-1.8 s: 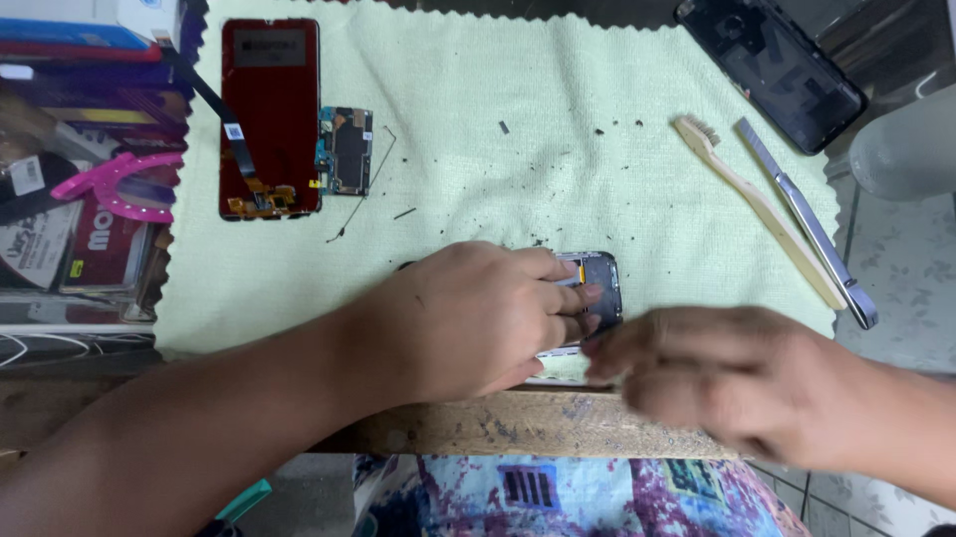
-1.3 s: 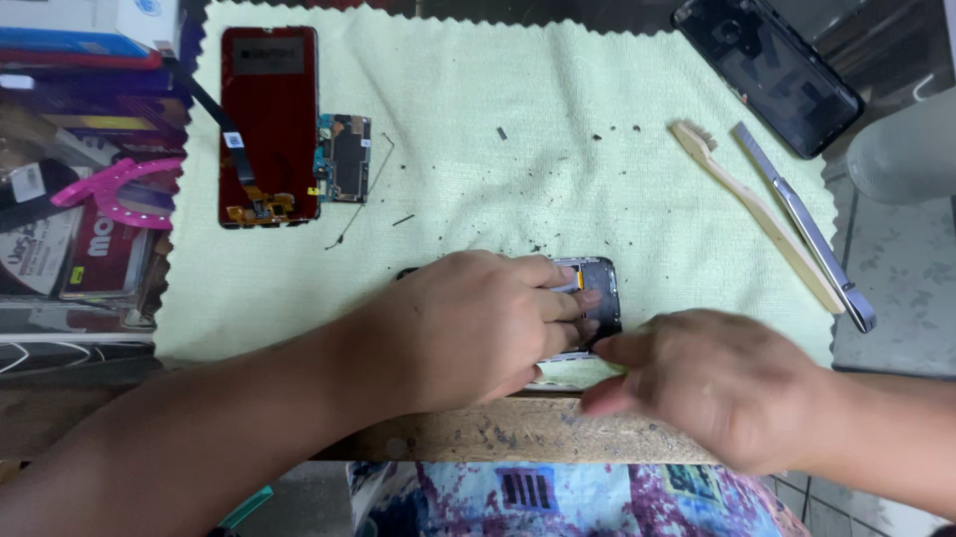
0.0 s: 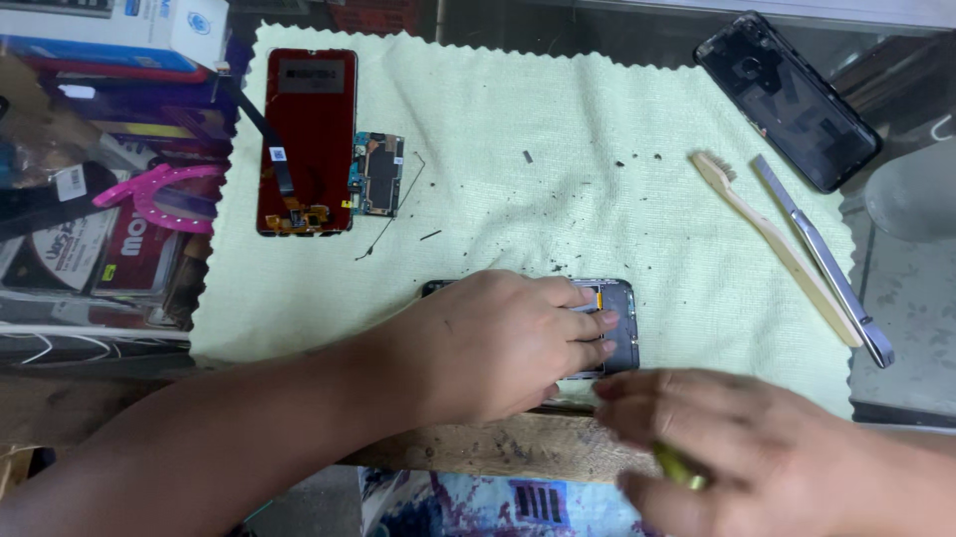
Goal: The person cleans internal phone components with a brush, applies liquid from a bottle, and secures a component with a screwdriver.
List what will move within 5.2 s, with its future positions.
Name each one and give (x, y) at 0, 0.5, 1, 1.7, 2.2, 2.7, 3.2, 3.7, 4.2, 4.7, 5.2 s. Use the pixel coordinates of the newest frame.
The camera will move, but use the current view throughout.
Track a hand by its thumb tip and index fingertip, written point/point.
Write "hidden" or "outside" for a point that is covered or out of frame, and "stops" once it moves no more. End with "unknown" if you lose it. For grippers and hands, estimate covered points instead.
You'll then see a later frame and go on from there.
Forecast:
green precision screwdriver: (675, 464) (717, 312) (667, 151) (661, 146) (706, 172) (665, 382) (741, 363) (731, 326) (721, 327) (719, 321) (666, 380)
left hand: (558, 386)/(599, 347) (552, 367)/(609, 336) (561, 401)/(606, 343) (559, 396)/(604, 341) (565, 354)/(607, 334) (555, 387)/(595, 341) stops
right hand: (636, 482)/(646, 461) (673, 361)/(663, 321) (675, 165)/(653, 140) (659, 158)/(657, 142) (685, 197)/(713, 189) (692, 376)/(659, 357) (730, 372)/(696, 368) (722, 337)/(713, 331) (713, 337)/(699, 328) (700, 359)/(681, 360) (678, 399)/(642, 380)

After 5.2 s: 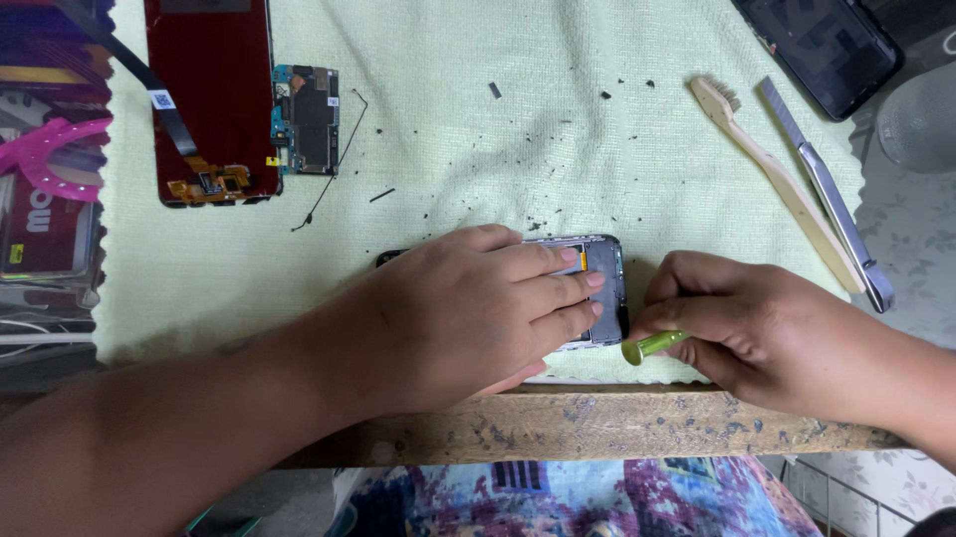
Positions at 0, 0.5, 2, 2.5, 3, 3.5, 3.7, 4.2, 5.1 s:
green precision screwdriver: (660, 343) (648, 348) (637, 373) (748, 327) (735, 359) (725, 358) (725, 359) (716, 375) (683, 367)
left hand: (542, 365)/(585, 309) (541, 366)/(588, 306) (539, 371)/(587, 309) (539, 373)/(587, 307) (542, 369)/(588, 307) (542, 368)/(588, 306) (542, 367)/(587, 307) (549, 338)/(596, 322) (550, 351)/(589, 334)
right hand: (672, 363)/(634, 344) (679, 364)/(640, 330) (663, 361)/(642, 328) (723, 330)/(695, 307) (722, 380)/(756, 332) (714, 384)/(743, 338) (715, 383)/(745, 336) (696, 415)/(724, 394) (680, 421)/(660, 385)

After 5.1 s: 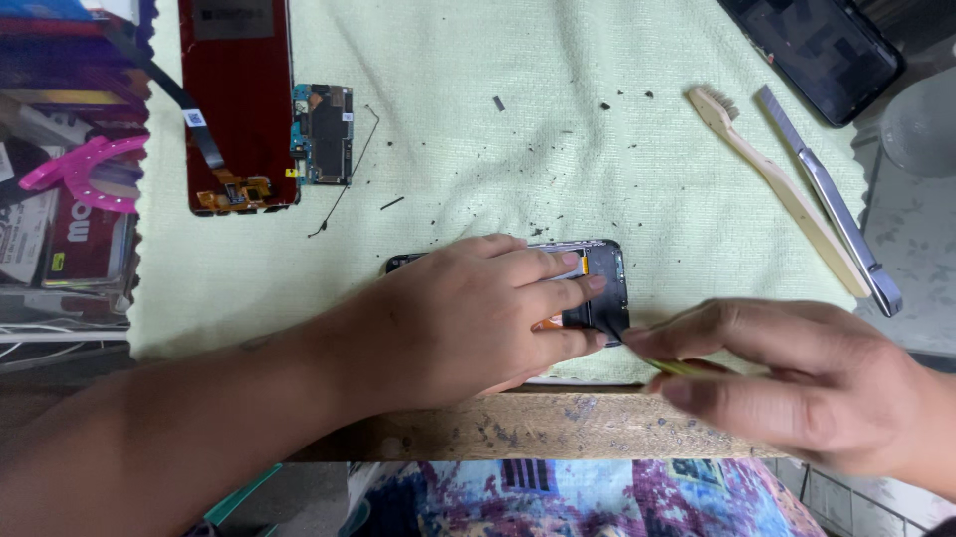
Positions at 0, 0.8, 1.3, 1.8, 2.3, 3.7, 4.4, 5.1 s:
opened phone chassis with battery: (600, 301) (601, 301) (601, 301) (600, 301) (600, 303) (601, 303) (600, 305) (557, 301)
green precision screwdriver: (681, 368) (669, 353) (679, 372) (676, 357) (673, 360) (682, 397) (944, 159) (728, 240)
left hand: (550, 352)/(590, 335) (555, 356)/(593, 336) (553, 357)/(586, 334) (555, 371)/(591, 338) (557, 368)/(589, 339) (555, 365)/(591, 338) (541, 383)/(593, 339) (503, 373)/(536, 226)
right hand: (679, 423)/(657, 386) (697, 380)/(692, 363) (659, 422)/(687, 406) (655, 394)/(683, 370) (662, 408)/(679, 383) (674, 441)/(660, 433) (856, 187)/(876, 80) (696, 266)/(681, 238)

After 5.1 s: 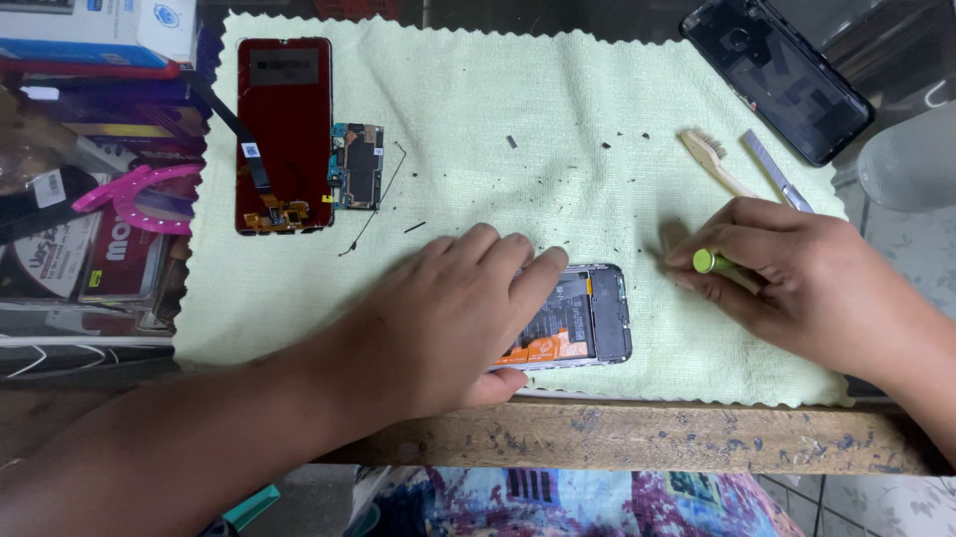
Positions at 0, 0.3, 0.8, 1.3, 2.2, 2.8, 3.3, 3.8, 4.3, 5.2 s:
opened phone chassis with battery: (568, 315) (557, 314) (550, 305) (511, 299) (527, 442) (523, 441) (524, 440) (526, 442) (553, 414) (601, 311)
green precision screwdriver: (720, 263) (712, 263) (718, 261) (730, 269) (771, 296) stops
wooden toothbrush: (735, 185) (735, 185) (735, 185) (735, 185) (762, 172) (611, 251) (610, 276) (670, 163) (767, 116) (758, 186)
left hand: (517, 382)/(550, 246) (506, 398)/(547, 232) (501, 381)/(559, 227) (463, 390)/(516, 216) (448, 505)/(538, 361) (456, 514)/(537, 373) (449, 507)/(530, 376) (451, 512)/(540, 367) (480, 482)/(567, 346) (576, 384)/(602, 254)
right hand: (692, 288)/(678, 262) (691, 288)/(675, 261) (683, 303)/(699, 273) (739, 297)/(720, 266) (785, 192)/(791, 174) (683, 265)/(642, 257) (683, 268)/(646, 264) (691, 177)/(672, 156) (800, 133)/(792, 128) (773, 179)/(770, 153)

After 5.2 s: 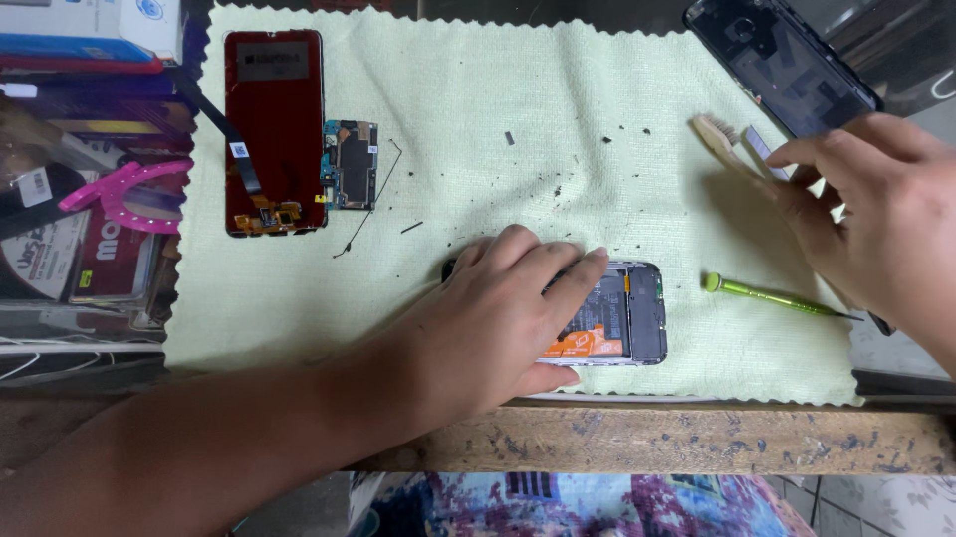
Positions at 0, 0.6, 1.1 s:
green precision screwdriver: (777, 297) (765, 291) (847, 87)
left hand: (572, 390)/(598, 256) (568, 393)/(593, 285) (564, 385)/(592, 300)
right hand: (777, 175)/(774, 148) (772, 307)/(781, 271) (834, 101)/(813, 113)

